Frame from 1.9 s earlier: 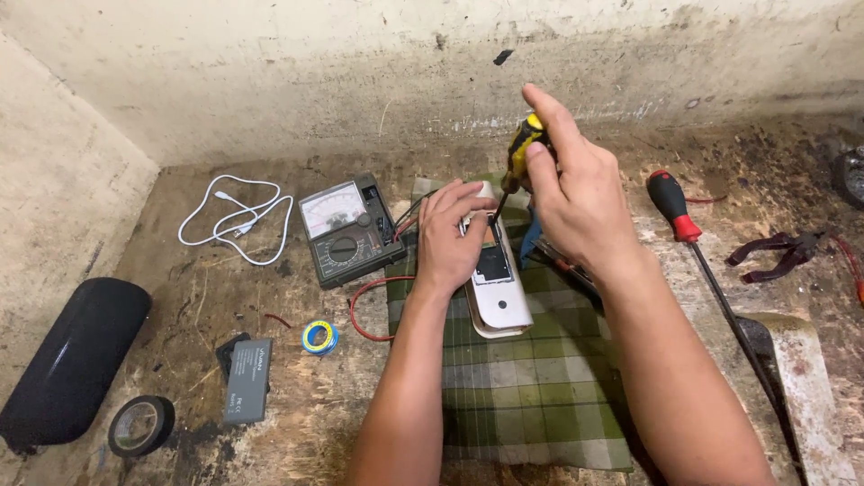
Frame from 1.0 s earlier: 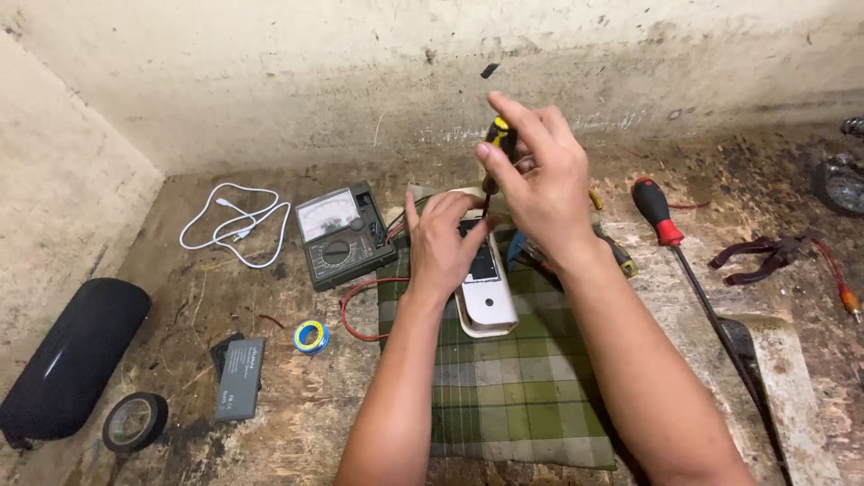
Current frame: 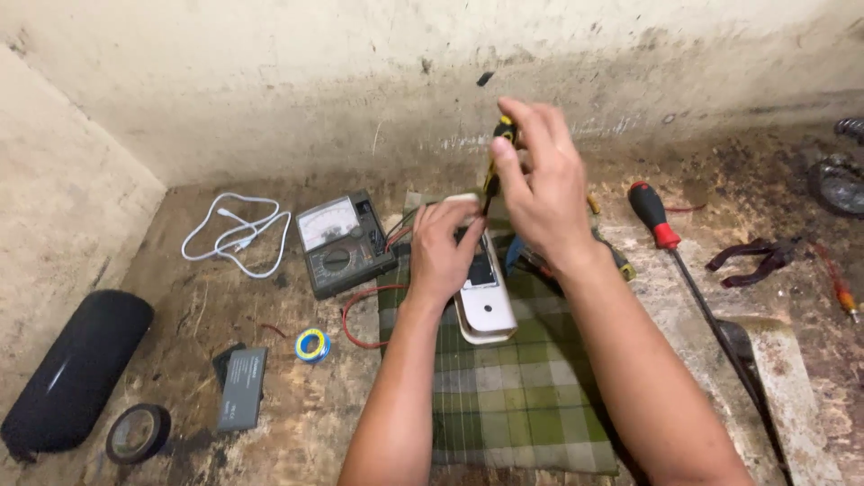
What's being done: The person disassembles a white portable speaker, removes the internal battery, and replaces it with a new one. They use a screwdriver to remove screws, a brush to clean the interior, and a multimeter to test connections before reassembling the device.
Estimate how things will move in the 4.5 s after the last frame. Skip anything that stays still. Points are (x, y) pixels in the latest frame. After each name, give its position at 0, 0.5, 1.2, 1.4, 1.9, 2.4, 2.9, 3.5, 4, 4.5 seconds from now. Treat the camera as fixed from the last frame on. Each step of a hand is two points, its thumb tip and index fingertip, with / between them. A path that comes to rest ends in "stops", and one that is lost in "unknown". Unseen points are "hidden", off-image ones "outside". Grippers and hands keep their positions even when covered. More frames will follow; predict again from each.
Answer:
yellow and black screwdriver: (495, 165) (499, 169) (502, 170) (503, 181) (530, 160) (542, 165) (535, 151) (508, 158) (490, 165) (488, 165)
left hand: (480, 220)/(480, 211) (488, 223)/(484, 210) (471, 220)/(471, 205) (455, 232)/(443, 206) (176, 351)/(186, 341) (178, 317)/(190, 319) (439, 200)/(441, 201) (429, 196)/(440, 188) stops
right hand: (500, 138)/(498, 100) (493, 149)/(489, 110) (501, 161)/(505, 109) (501, 163)/(501, 119) (538, 137)/(543, 144) (546, 147)/(560, 89) (539, 138)/(577, 76) (513, 151)/(541, 93) (499, 162)/(518, 110) (500, 162)/(517, 116)

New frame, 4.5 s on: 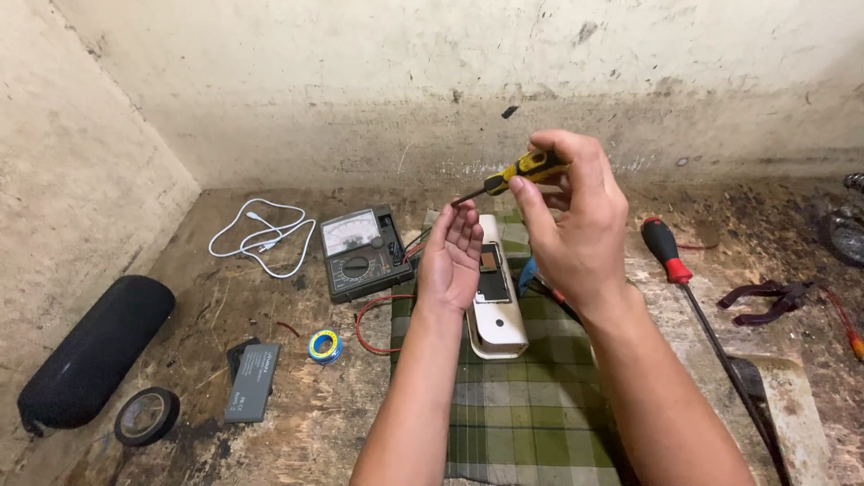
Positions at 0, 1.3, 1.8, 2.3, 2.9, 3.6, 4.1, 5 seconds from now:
yellow and black screwdriver: (510, 177) (498, 226) (493, 231) (484, 238) (483, 235) (486, 247) (481, 236) (551, 210)
left hand: (449, 210)/(459, 203) (472, 243)/(461, 230) (471, 243)/(458, 230) (471, 243)/(458, 230) (470, 247)/(459, 230) (472, 243)/(460, 231) (459, 237)/(449, 222) (205, 324)/(210, 327)
right hand: (522, 176)/(540, 135) (494, 223)/(486, 168) (470, 227)/(484, 189) (478, 219)/(470, 174) (487, 213)/(476, 173) (479, 212)/(474, 179) (479, 230)/(472, 183) (554, 200)/(568, 139)

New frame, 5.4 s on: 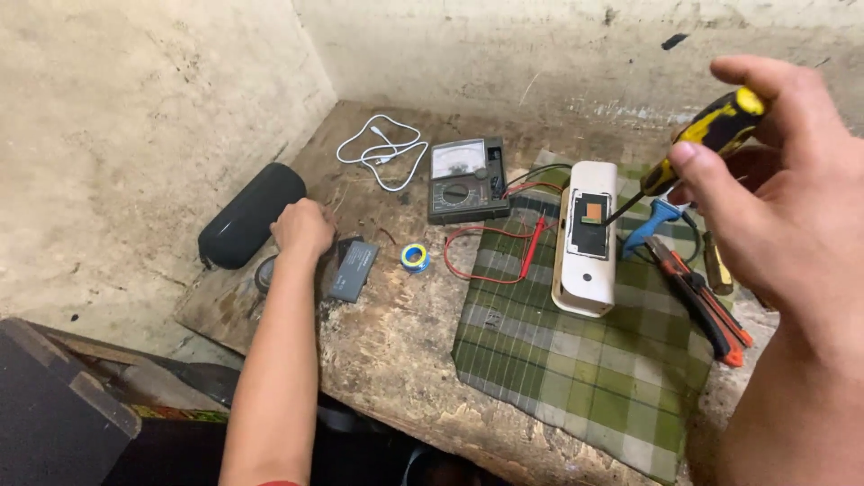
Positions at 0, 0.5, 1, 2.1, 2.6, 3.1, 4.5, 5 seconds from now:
yellow and black screwdriver: (686, 157) (691, 136) (644, 126) (631, 129) (652, 123) (632, 137) (592, 127) (594, 131)
left hand: (328, 217)/(328, 226) (402, 163)/(408, 162) (551, 155)/(563, 152) (555, 159)/(563, 150) (558, 159)/(568, 151) (571, 187)/(592, 176) (581, 177)/(589, 173) (580, 180)/(590, 178)
right hand: (679, 145)/(720, 67) (688, 131)/(735, 66) (646, 127)/(693, 83) (632, 138)/(667, 102) (659, 120)/(707, 81) (631, 128)/(663, 84) (616, 108)/(606, 54) (591, 99)/(589, 61)

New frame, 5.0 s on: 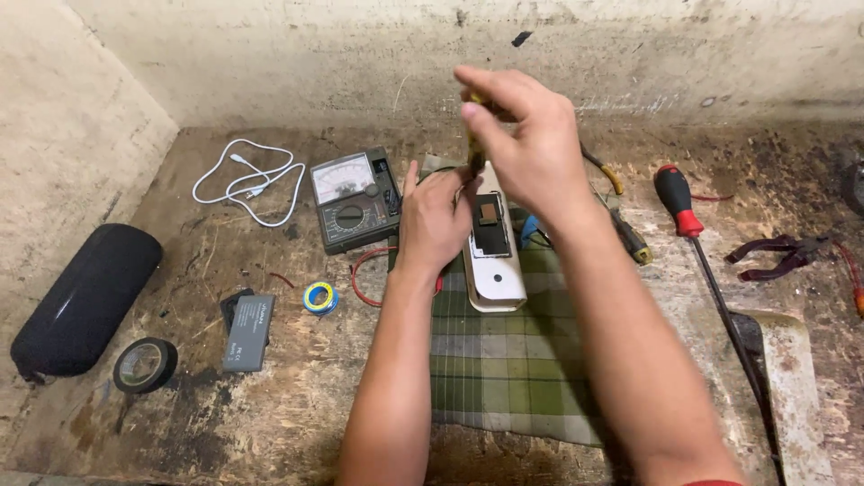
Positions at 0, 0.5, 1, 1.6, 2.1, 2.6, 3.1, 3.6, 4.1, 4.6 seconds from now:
yellow and black screwdriver: (477, 142) (477, 142) (488, 139) (500, 143) (512, 137) (556, 119) (520, 104) (497, 108) (472, 124) (456, 142)
left hand: (472, 186)/(480, 182) (471, 187)/(473, 191) (464, 199)/(458, 163) (213, 279)/(207, 284) (200, 247)/(202, 259) (447, 151)/(452, 154) (428, 148)/(436, 144) (431, 150)/(438, 144) (421, 152)/(426, 145) (410, 152)/(418, 148)
right hand: (466, 110)/(456, 72) (467, 107)/(468, 72) (477, 127)/(476, 72) (495, 118)/(506, 76) (519, 113)/(529, 62) (563, 103)/(591, 64) (531, 95)/(559, 56) (503, 105)/(526, 69) (495, 134)/(494, 95) (493, 171)/(472, 149)

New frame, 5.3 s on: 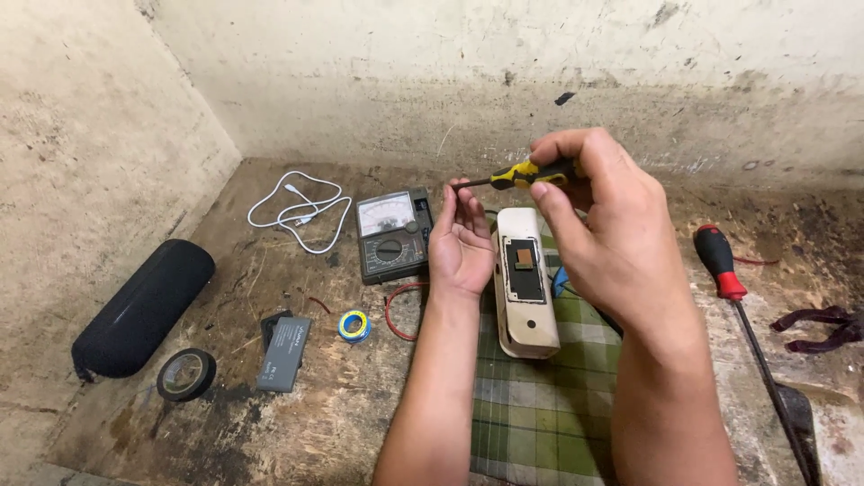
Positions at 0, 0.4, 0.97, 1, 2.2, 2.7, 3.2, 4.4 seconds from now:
yellow and black screwdriver: (521, 174) (524, 171) (609, 183) (602, 191) (575, 222) (582, 225) (584, 228) (576, 237)
left hand: (447, 193)/(454, 184) (457, 193)/(460, 185) (511, 204)/(517, 192) (524, 211)/(531, 199) (542, 265)/(560, 259) (566, 275)/(562, 268) (562, 280)/(557, 269) (519, 273)/(546, 246)
right hand: (544, 185)/(541, 160) (544, 181)/(541, 156) (614, 164)/(630, 129) (608, 170)/(622, 134) (562, 215)/(579, 190) (576, 214)/(578, 201) (549, 214)/(571, 216) (556, 220)/(576, 214)

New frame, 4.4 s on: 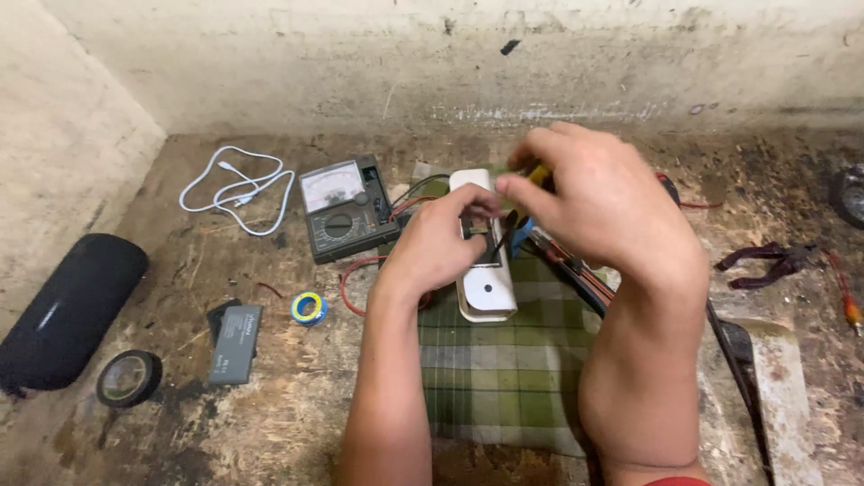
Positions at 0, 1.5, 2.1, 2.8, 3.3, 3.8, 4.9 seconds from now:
yellow and black screwdriver: (524, 200) (515, 205) (517, 207) (502, 206) stops
gray rectangular cover plate: (235, 344) (235, 344) (230, 343) (477, 203) (522, 202) (484, 229) (476, 236)
left hand: (472, 241)/(497, 210) (376, 247)/(362, 232) (247, 358)/(202, 361) (499, 223)/(452, 205) (477, 215)/(476, 204) (430, 223)/(427, 214) (451, 236)/(448, 221)
right hand: (501, 183)/(523, 175) (522, 231)/(518, 213) (520, 227)/(516, 211) (525, 202)/(513, 185) (529, 208)/(537, 177) (491, 231)/(499, 211) (482, 243)/(493, 220)

